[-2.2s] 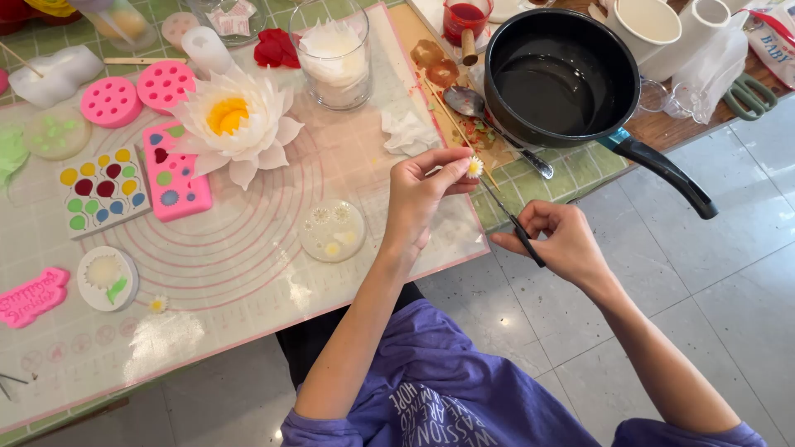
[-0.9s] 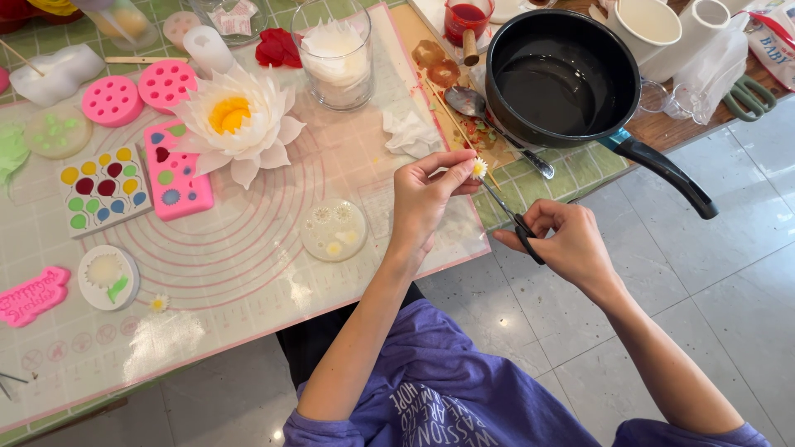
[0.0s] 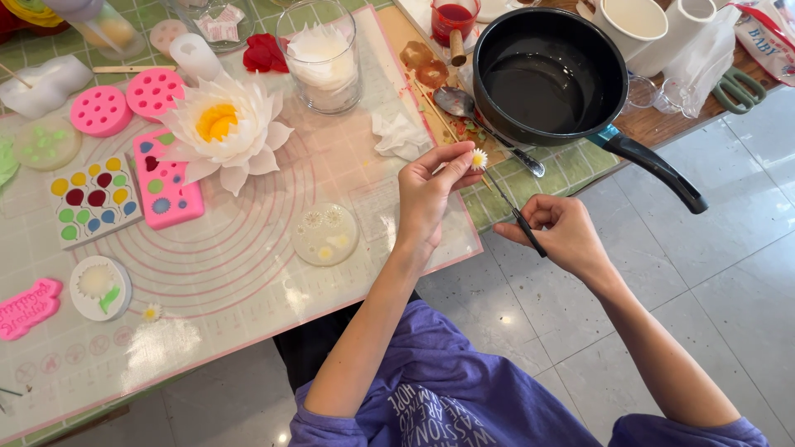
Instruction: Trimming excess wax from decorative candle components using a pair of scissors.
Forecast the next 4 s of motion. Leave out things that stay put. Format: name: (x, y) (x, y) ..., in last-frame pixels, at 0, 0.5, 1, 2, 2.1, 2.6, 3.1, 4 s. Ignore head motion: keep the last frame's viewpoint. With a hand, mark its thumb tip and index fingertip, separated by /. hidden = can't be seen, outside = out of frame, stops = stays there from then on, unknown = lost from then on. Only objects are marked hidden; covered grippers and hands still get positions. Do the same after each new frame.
black-handled scissors: (517, 215) (516, 215) (515, 216) (516, 216) (516, 216) (516, 212) (522, 209) (537, 161)
left hand: (466, 155)/(472, 145) (466, 156)/(471, 144) (467, 158)/(472, 147) (462, 161)/(470, 153) (463, 160)/(470, 152) (464, 161)/(470, 155) (458, 161)/(466, 156) (480, 172)/(483, 162)
right hand: (500, 229)/(527, 235) (501, 227)/(525, 237) (498, 231)/(525, 239) (500, 234)/(527, 237) (500, 235)/(528, 238) (506, 232)/(540, 232) (510, 222)/(539, 230) (499, 177)/(504, 172)

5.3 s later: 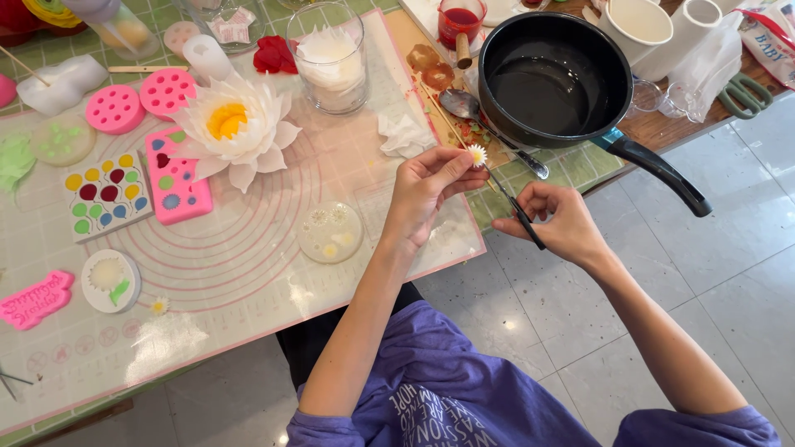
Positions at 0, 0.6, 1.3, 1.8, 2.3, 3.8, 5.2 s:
black-handled scissors: (515, 207) (517, 207) (549, 171) (530, 193) (552, 164) (513, 211) (526, 175)
small white wax daisy: (476, 155) (479, 157) (480, 164) (492, 185) (493, 174) (473, 150) (476, 162)
left hand: (464, 157)/(471, 156) (470, 158)/(475, 160) (466, 163)/(477, 166) (478, 178)/(488, 188) (479, 175)/(487, 176) (462, 153)/(470, 154) (463, 161)/(473, 162)
right hand: (499, 228)/(522, 221) (501, 225)/(527, 225) (511, 190)/(529, 167) (501, 196)/(518, 179) (515, 181)/(524, 164) (495, 228)/(521, 225) (497, 194)/(527, 186)

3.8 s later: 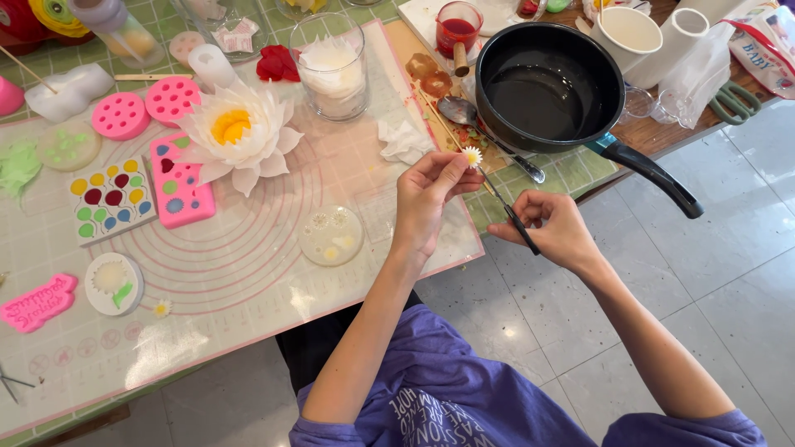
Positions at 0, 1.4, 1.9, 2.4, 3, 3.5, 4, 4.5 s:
black-handled scissors: (511, 216) (523, 181) (505, 201) (500, 211) (545, 165) (537, 181) (547, 169) (536, 169)
small white wax daisy: (471, 156) (474, 168) (478, 179) (478, 183) (480, 176) (488, 181) (479, 174) (461, 183)
left hand: (460, 160)/(468, 161) (462, 168)/(471, 168) (467, 175)/(479, 180) (468, 179)/(479, 185) (471, 177)/(478, 174) (479, 182)/(483, 183) (469, 174)/(474, 175) (462, 182)/(462, 179)
right hand: (494, 233)/(519, 230) (495, 200)/(524, 191) (487, 191)/(501, 176) (503, 206)/(505, 189) (505, 180)/(518, 173) (500, 193)/(514, 184) (510, 188)/(522, 170) (500, 195)/(514, 185)

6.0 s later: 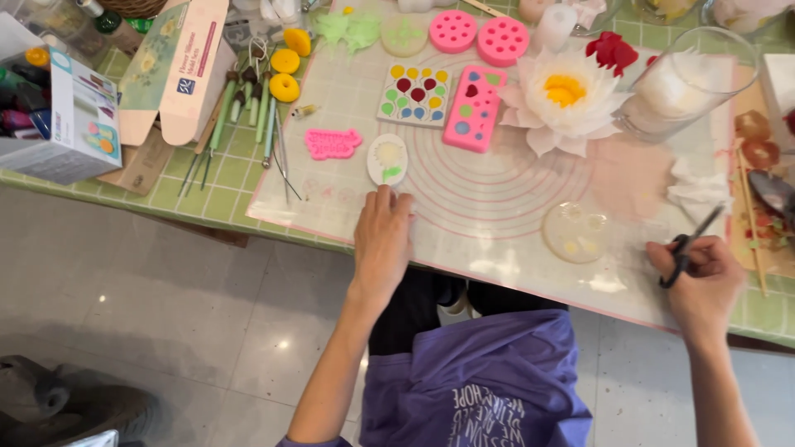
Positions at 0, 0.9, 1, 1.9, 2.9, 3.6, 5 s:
black-handled scissors: (686, 246) (660, 249) (661, 249) (712, 243) (693, 243) (694, 257) outside
small white wax daisy: hidden (364, 118) (363, 111) (346, 120) stops
round translucent silicone mold: (576, 231) (576, 231) (576, 231) (580, 236) (603, 228) (620, 230) outside
tiny white wax flower: hidden hidden hidden hidden (631, 249) hidden outside
left hand: (412, 218)/(411, 203) (371, 126)/(362, 116) (370, 116)/(360, 104) (577, 248)/(581, 212) (607, 216)/(611, 198) (633, 251)/(626, 228) outside
right hand: (653, 249)/(674, 256) (632, 258)/(646, 255) (633, 259)/(648, 256) (665, 242)/(676, 239) (641, 254)/(649, 251) (639, 258)/(653, 255) outside

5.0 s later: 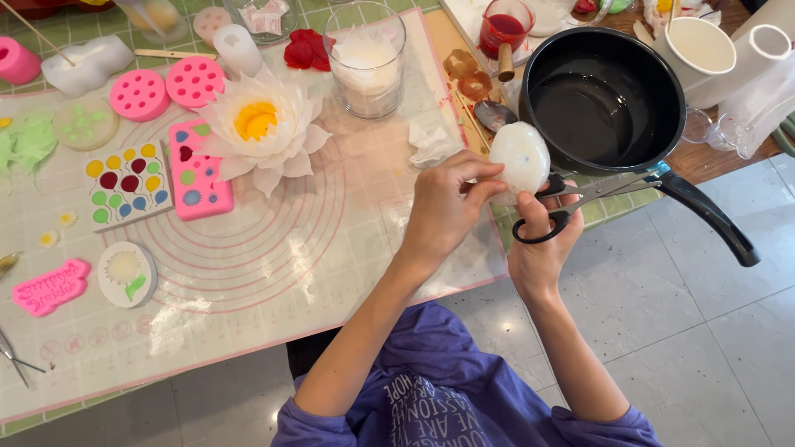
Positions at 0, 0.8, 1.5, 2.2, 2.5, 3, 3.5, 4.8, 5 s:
black-handled scissors: (571, 202) (605, 199) (479, 200) (488, 214) (519, 201) (522, 192) (517, 191) stops
round translucent silicone mold: (519, 159) (543, 161) (416, 209) (332, 229) stops
tiny white wax flower: (503, 178) (493, 121) (406, 137) (448, 142) (486, 124) stops
left hand: (501, 183)/(500, 168) (491, 109)/(495, 100) (404, 142)/(404, 124) (441, 155)/(447, 128) (482, 128)/(503, 107) (474, 123)/(478, 116) (471, 125)/(477, 106) (477, 126)/(483, 114) (476, 125)/(483, 115)
right hand: (526, 197)/(543, 188) (566, 188)/(580, 187) (447, 220)/(452, 215) (467, 230)/(475, 219) (500, 218)/(513, 217) (504, 210)/(528, 212) (499, 206)/(524, 207) stops

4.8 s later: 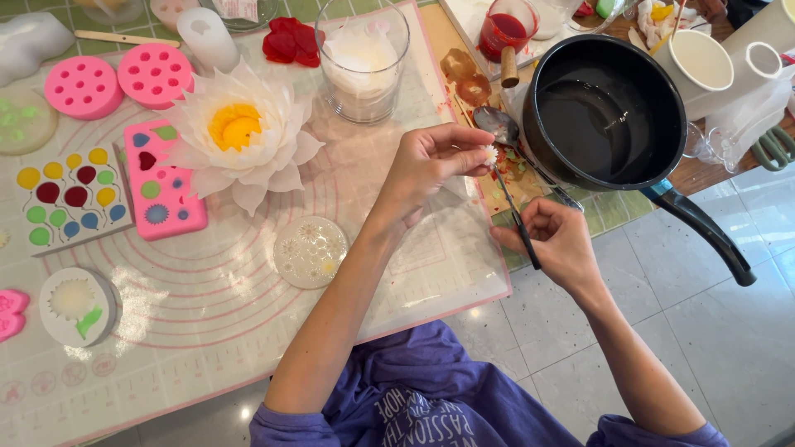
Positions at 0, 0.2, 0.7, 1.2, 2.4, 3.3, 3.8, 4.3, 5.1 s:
black-handled scissors: (515, 217) (517, 216) (519, 215) (517, 216) (517, 214) (519, 214) (520, 214) (520, 201) (516, 214)
tiny white wax flower: (489, 155) (491, 156) (491, 156) (492, 156) (492, 159) (491, 158) (490, 158) (451, 126) hidden
left hand: (483, 153)/(488, 138) (482, 152)/(490, 140) (483, 155)/(492, 140) (483, 154)/(491, 140) (484, 155)/(490, 143) (483, 156)/(485, 140) (484, 156)/(486, 142) (451, 130)/(451, 120) (472, 183)/(481, 171)
right hand: (497, 232)/(524, 236) (498, 231)/(526, 235) (502, 228)/(528, 236) (498, 231)/(526, 236) (501, 229)/(534, 236) (507, 226)/(539, 236) (506, 227)/(537, 238) (510, 224)/(551, 212) (518, 238)/(552, 212)

